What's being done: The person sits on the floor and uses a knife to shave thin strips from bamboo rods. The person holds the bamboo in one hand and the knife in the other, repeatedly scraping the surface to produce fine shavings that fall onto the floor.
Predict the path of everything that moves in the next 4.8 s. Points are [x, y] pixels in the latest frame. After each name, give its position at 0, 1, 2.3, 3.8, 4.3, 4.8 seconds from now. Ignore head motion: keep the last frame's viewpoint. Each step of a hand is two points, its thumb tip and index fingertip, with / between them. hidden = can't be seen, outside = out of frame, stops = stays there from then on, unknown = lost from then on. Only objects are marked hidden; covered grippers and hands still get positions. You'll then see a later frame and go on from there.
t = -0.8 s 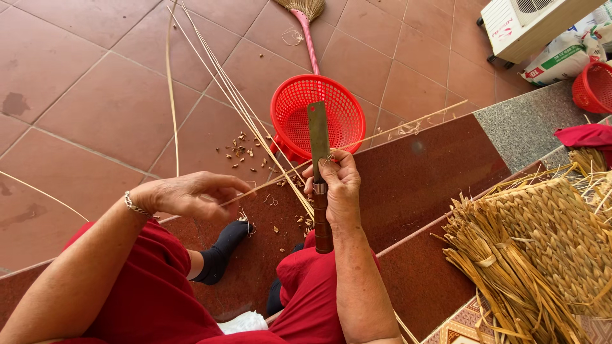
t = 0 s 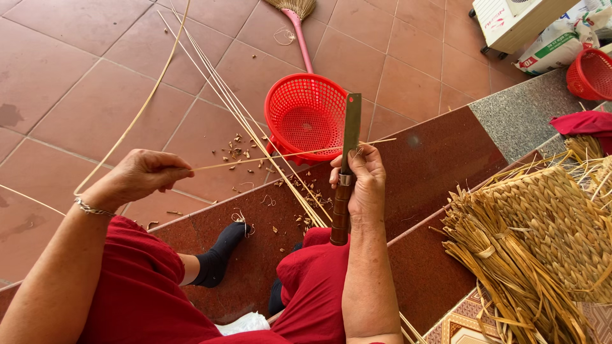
knife with wooden handle: [346, 169] [281, 189] [285, 192] [331, 172] [352, 168] [335, 172]
long thin bamboo strip: [143, 179] [231, 167] [248, 177] [245, 176] [237, 172] [237, 169]
left hand: [185, 174]/[191, 173] [255, 162]/[260, 156] [271, 177]/[277, 168] [232, 182]/[237, 181] [211, 178]/[218, 177] [211, 175]/[215, 175]
right hand: [352, 150]/[353, 147] [280, 167]/[274, 153] [283, 177]/[280, 166] [333, 157]/[333, 153] [355, 150]/[356, 147] [338, 154]/[338, 151]

